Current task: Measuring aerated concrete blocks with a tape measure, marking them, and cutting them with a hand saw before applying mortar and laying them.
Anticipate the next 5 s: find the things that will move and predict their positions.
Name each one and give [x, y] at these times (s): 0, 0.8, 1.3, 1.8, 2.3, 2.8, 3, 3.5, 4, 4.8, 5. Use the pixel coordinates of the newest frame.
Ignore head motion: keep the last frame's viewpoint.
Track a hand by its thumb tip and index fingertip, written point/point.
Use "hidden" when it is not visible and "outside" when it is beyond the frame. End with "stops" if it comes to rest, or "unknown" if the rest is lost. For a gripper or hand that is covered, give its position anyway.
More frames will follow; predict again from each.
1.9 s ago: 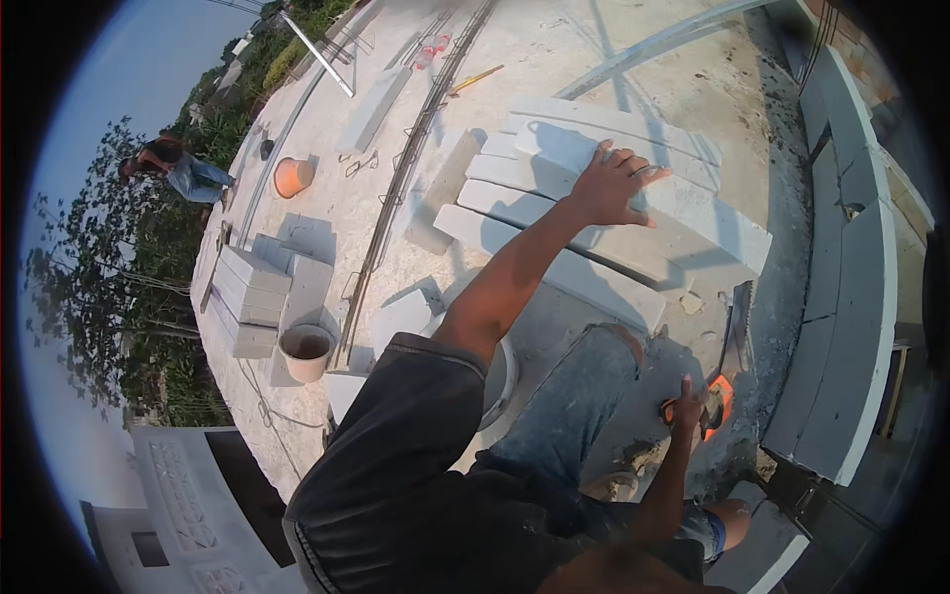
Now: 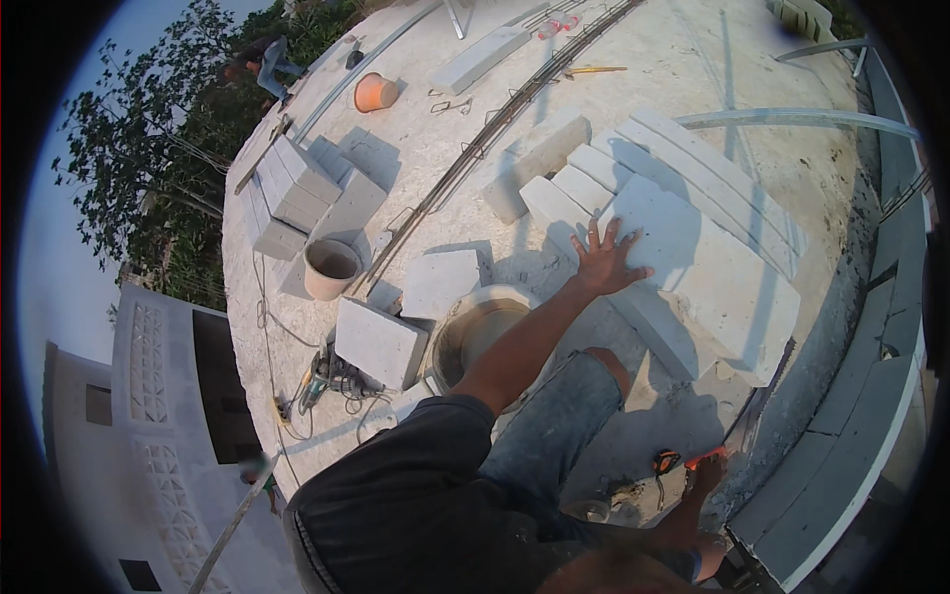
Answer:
hand saw with orange handle: [738, 431] [722, 402] [795, 420] [744, 398] [737, 400] [743, 395] [767, 352] [767, 362] [732, 397] [725, 403] [743, 388]
white aerated concrete block: [701, 279] [674, 273] [678, 274] [673, 268] [672, 268] [666, 266] [669, 272] stops
left hand: [649, 281]/[635, 232] [593, 259]/[584, 216] [734, 266]/[733, 243] [740, 272]/[740, 265] [743, 271]/[740, 268] [741, 268]/[738, 262] [746, 269]/[745, 264] [738, 277]/[737, 271] [741, 267]/[741, 260] stops
right hand: [717, 444]/[730, 445] [677, 434]/[700, 428] [713, 471]/[743, 463] [674, 454]/[701, 445] [669, 474]/[695, 466] [677, 471]/[703, 464] [710, 406]/[732, 400] [706, 417]/[725, 412] [663, 465]/[689, 459] [659, 471]/[687, 465] [669, 465]/[699, 456]

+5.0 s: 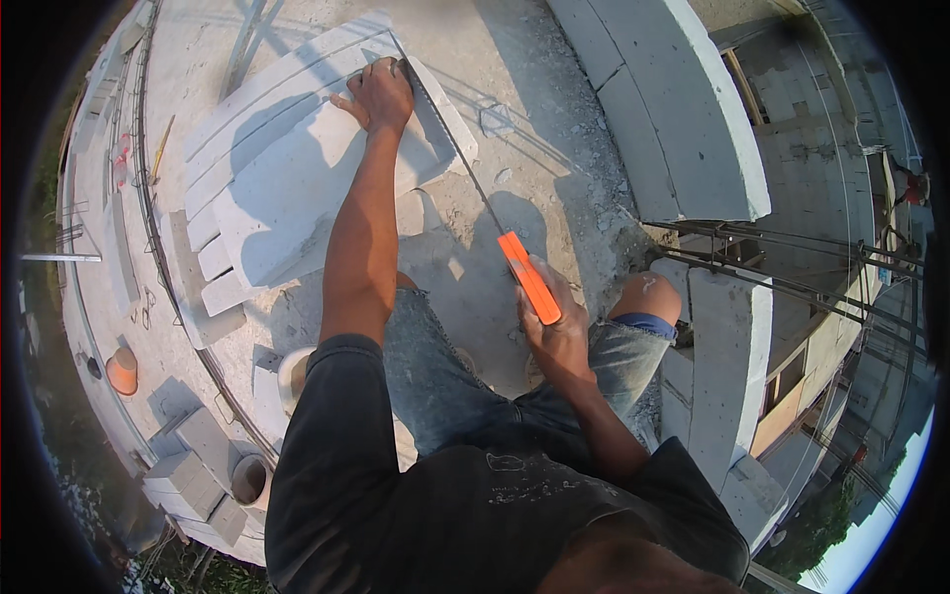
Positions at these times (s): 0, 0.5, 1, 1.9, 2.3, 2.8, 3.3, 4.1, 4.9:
hand saw with orange handle: [478, 187] [518, 255] [579, 288] [520, 168] [520, 168] [520, 168] [534, 159] [563, 170] [521, 144]
white aerated concrete block: [338, 181] [335, 179] [337, 174] [324, 178] [307, 197] [312, 162] [318, 167] [286, 184] [293, 183]
left hand: [400, 68]/[392, 60] [403, 62]/[395, 58] [403, 60]/[392, 51] [232, 224]/[244, 225] [199, 274]/[215, 244] [192, 253]/[203, 225] [389, 110]/[360, 43] [431, 120]/[401, 68] [433, 117]/[390, 65]
right hand: [525, 307]/[541, 266] [560, 374]/[575, 342] [605, 431]/[631, 410] [453, 94]/[459, 106] [454, 130]/[460, 105] [455, 135]/[464, 84] [510, 253]/[519, 220] [567, 171]/[571, 182] [529, 156]/[535, 162]

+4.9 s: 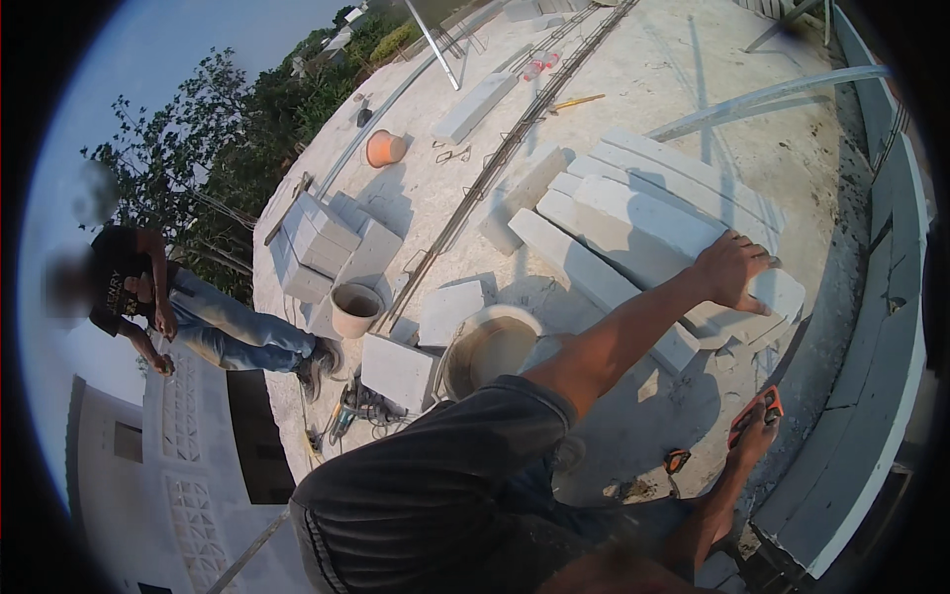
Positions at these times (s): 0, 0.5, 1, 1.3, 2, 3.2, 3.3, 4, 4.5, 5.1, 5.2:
hand saw with orange handle: [772, 386] [762, 382] [749, 380] [757, 389] [782, 391] [761, 390] [775, 373] [735, 425] [793, 341] [755, 393] [799, 336]
white aerated concrete block: [675, 249] [667, 250] [658, 254] [667, 248] [689, 254] [690, 262] [694, 263] [683, 255] [687, 256] [681, 244] [693, 253]
left hand: [761, 316]/[772, 261] [771, 317]/[786, 266] [775, 315]/[787, 269] [778, 322]/[792, 272] [757, 306]/[772, 260] [782, 288]/[782, 259] [784, 290]/[784, 261] [784, 274]/[780, 247] [781, 301]/[794, 264] [774, 301]/[787, 248] [777, 304]/[791, 251]
right hand: [764, 399]/[761, 406] [763, 395]/[756, 403] [754, 378]/[743, 389] [763, 390]/[752, 398] [713, 486]/[731, 482] [683, 480]/[717, 474] [703, 459]/[738, 450] [671, 507]/[700, 503] [750, 396]/[778, 391] [708, 470]/[742, 464] [750, 409]/[779, 403]

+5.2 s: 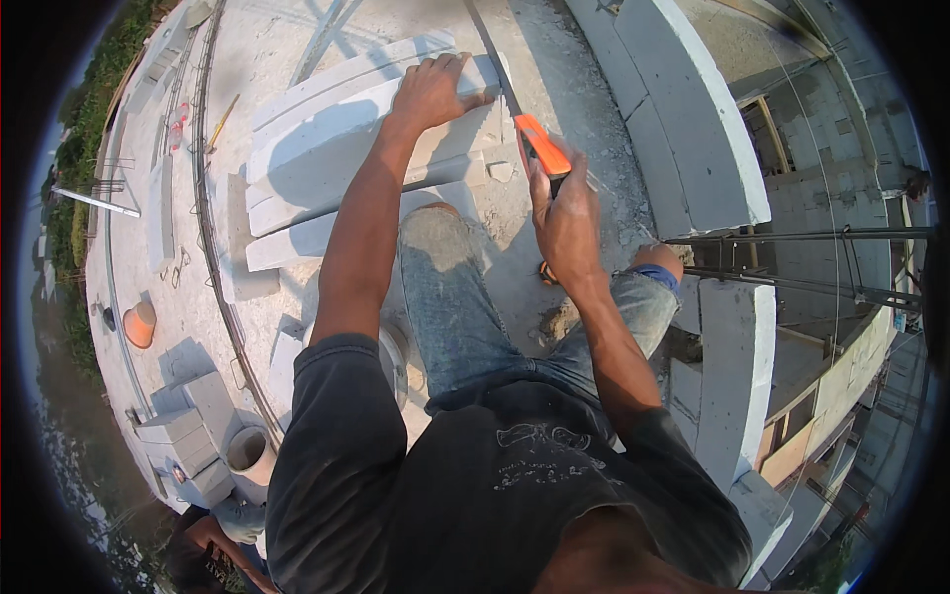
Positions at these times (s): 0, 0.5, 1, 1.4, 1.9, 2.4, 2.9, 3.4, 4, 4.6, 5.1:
hand saw with orange handle: [511, 98] [515, 92] [514, 128] [518, 110] [520, 168] [491, 99] [505, 124] [503, 124] [504, 109] [524, 199] [531, 231]
left hand: [485, 97]/[459, 52] [479, 92]/[459, 49] [469, 92]/[447, 51] [483, 102]/[461, 58] [471, 101]/[447, 60] [474, 103]/[452, 56] [489, 109]/[465, 64] [490, 110]/[463, 65] [472, 107]/[454, 55] [465, 101]/[444, 54] [458, 97]/[438, 53]
right hand: [540, 188]/[560, 158] [539, 179]/[562, 150] [538, 223]/[562, 190] [544, 207]/[566, 174] [555, 271]/[577, 241] [521, 174]/[541, 144] [554, 213]/[567, 178] [560, 209]/[573, 178] [544, 209]/[566, 179] [559, 294]/[581, 262] [564, 321]/[591, 290]

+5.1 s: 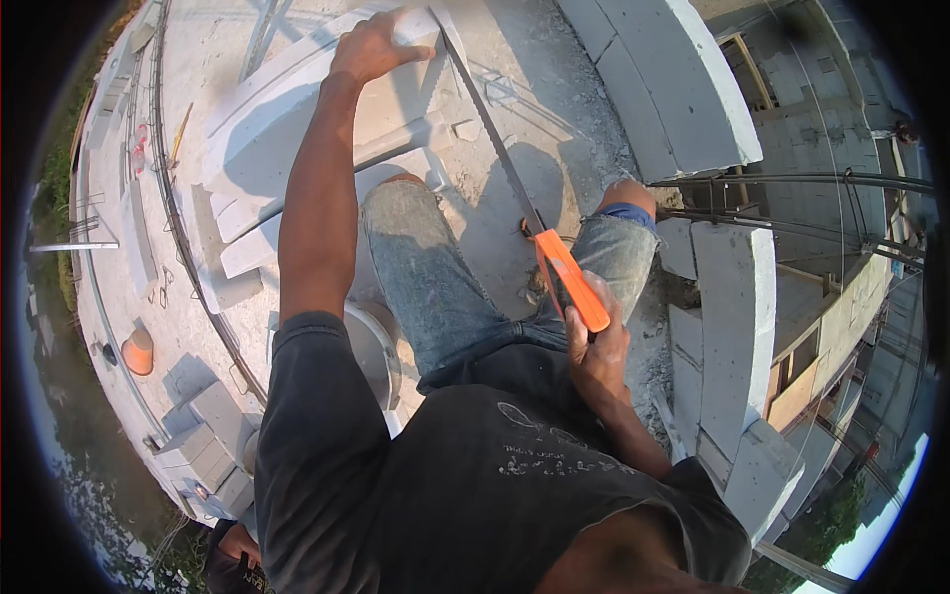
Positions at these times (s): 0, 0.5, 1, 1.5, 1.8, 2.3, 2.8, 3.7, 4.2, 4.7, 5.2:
hand saw with orange handle: [517, 186] [492, 108] [488, 59] [487, 67] [488, 110] [490, 69] [486, 62] [487, 62] [482, 71] [487, 102] [492, 123]
white aerated concrete block: [334, 111] [346, 105] [365, 98] [364, 93] [345, 104] [366, 95] [366, 92] [368, 92] [363, 95] [356, 103] [352, 104]
left hand: [432, 54]/[408, 12] [453, 59]/[430, 11] [455, 55]/[431, 7] [454, 69]/[430, 21] [447, 58]/[423, 12] [455, 60]/[430, 12] [455, 56]/[432, 7] [455, 54]/[432, 6] [457, 64]/[431, 15] [447, 51]/[425, 6] [440, 49]/[418, 6]
right hand: [559, 281]/[586, 247] [532, 186]/[555, 152] [518, 131]/[538, 106] [518, 168]/[539, 133] [529, 194]/[550, 161] [515, 162]/[534, 133] [509, 136]/[528, 107] [511, 140]/[525, 113] [513, 164]/[529, 135] [522, 180]/[538, 152] [531, 215]/[544, 184]

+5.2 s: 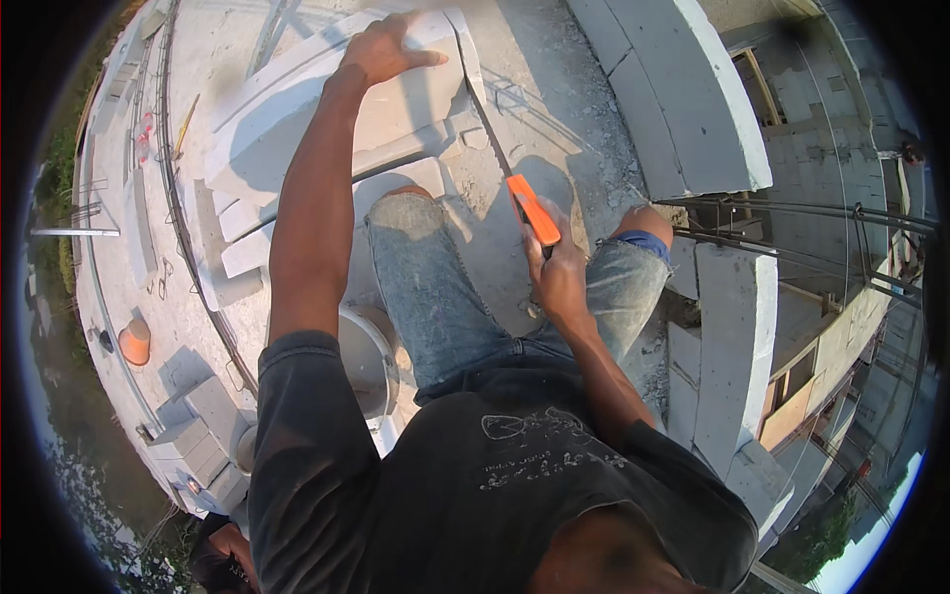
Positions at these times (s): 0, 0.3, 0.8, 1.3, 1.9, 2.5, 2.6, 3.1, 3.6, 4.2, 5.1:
hand saw with orange handle: [491, 137] [485, 83] [485, 87] [488, 91] [504, 167] [492, 154] [496, 97] [494, 104] [493, 102] [534, 169] [504, 236]
white aerated concrete block: [344, 111] [358, 99] [354, 99] [353, 100] [347, 101] hidden hidden hidden hidden [347, 111] [310, 162]
left hand: [437, 53]/[414, 6] [439, 49]/[432, 13] [455, 61]/[436, 14] [453, 63]/[431, 11] [431, 65]/[409, 17] unknown
right hand: [530, 234]/[544, 202] [509, 173]/[526, 142] [507, 167]/[522, 139] [513, 183]/[530, 151] [535, 274]/[556, 239] [529, 260]/[550, 222] [512, 167]/[528, 137] [506, 163]/[524, 136] [513, 170]/[529, 143] [598, 244]/[615, 218] [365, 77]/[355, 33]

